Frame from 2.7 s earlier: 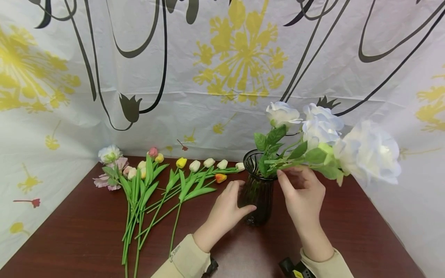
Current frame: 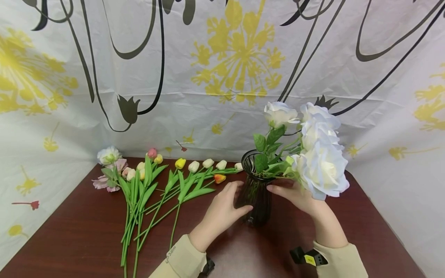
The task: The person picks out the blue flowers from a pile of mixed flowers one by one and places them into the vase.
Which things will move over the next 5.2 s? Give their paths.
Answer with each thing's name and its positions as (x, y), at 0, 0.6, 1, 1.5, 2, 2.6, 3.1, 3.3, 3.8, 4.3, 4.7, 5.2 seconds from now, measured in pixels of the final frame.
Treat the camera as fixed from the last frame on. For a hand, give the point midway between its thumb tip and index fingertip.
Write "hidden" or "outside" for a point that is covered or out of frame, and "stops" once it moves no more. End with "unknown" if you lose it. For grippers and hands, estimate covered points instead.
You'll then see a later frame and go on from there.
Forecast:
left hand: (252, 194) (251, 195) (245, 198) (228, 186) (203, 172) (170, 163) (148, 162) (142, 164) (127, 173) (124, 185) (123, 195) (127, 199)
right hand: (274, 175) (273, 182) (274, 181) (275, 182) (274, 185) stops

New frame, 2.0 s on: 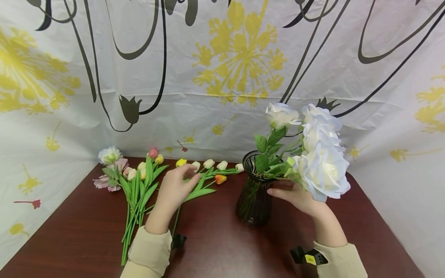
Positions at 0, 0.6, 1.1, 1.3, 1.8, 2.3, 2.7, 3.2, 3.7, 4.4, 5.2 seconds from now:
pale blue rose: (116, 171) (116, 171) (116, 171) (116, 171) (116, 171) (116, 171) (116, 171) (116, 171) (115, 172) (117, 172) (123, 157)
left hand: (204, 172) (172, 163) (149, 162) (143, 164) (128, 172) (125, 185) (124, 195) (128, 199) (129, 201) (134, 199) (139, 187)

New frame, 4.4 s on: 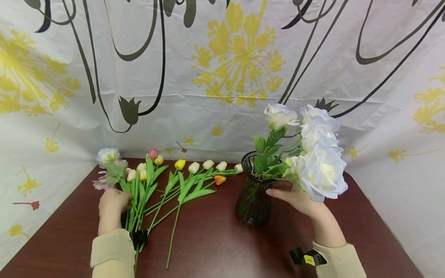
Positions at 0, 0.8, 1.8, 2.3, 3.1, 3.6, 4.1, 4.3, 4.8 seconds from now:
pale blue rose: (115, 173) (121, 158) (126, 139) (129, 131) (140, 123) (155, 120) (171, 117) (173, 115) (179, 117)
left hand: (134, 200) (139, 188) (143, 173) (146, 169) (155, 168) (164, 170) (174, 171) (176, 172) (181, 174)

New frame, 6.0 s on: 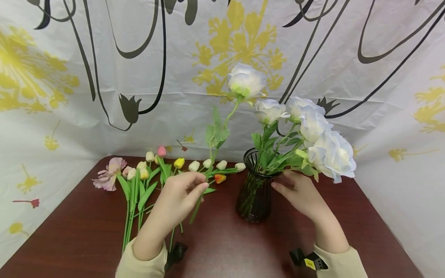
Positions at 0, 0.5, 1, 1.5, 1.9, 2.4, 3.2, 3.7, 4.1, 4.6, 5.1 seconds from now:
pale blue rose: (225, 122) (242, 128) (264, 140) (279, 149) (283, 153) (283, 153) (286, 155) (288, 155) (290, 155) (303, 153) (310, 152)
left hand: (212, 187) (221, 193) (230, 203) (241, 212) (247, 215) (250, 217) (251, 217) (252, 218) (254, 219) (250, 206) (247, 188)
right hand: (280, 176) (276, 184) (270, 182) (268, 181) (271, 185) (268, 183) (268, 184) (269, 183) (269, 183) (279, 179) (283, 178)

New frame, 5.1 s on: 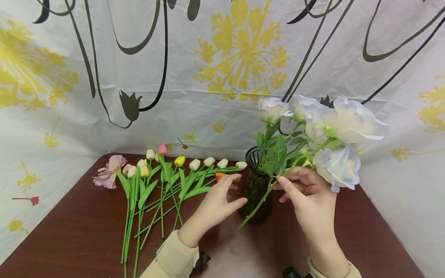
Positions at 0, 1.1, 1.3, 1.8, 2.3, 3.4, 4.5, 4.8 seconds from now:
pale blue rose: (314, 152) (327, 151) (328, 151) (330, 151) (335, 149) (363, 154) (371, 158) (375, 161)
left hand: (248, 187) (255, 188) (254, 189) (255, 190) (256, 192) (258, 197) stops
right hand: (286, 178) (296, 173) (297, 172) (300, 172) (304, 170) (329, 165) (358, 161) (368, 162)

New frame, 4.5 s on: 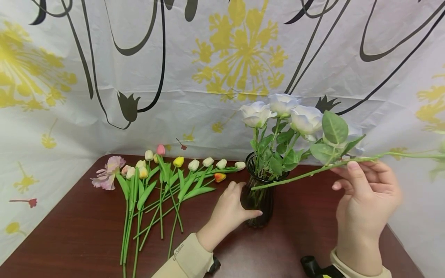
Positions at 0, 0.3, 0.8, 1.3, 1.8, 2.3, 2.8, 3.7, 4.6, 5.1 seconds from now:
pale blue rose: (369, 158) (372, 160) (377, 161) (383, 161) (382, 162) (378, 161) (371, 162) (363, 161) (332, 153) (327, 150)
right hand: (356, 160) (366, 162) (372, 160) (383, 161) (380, 161) (370, 161) (352, 164) (312, 165) (284, 171) (282, 172)

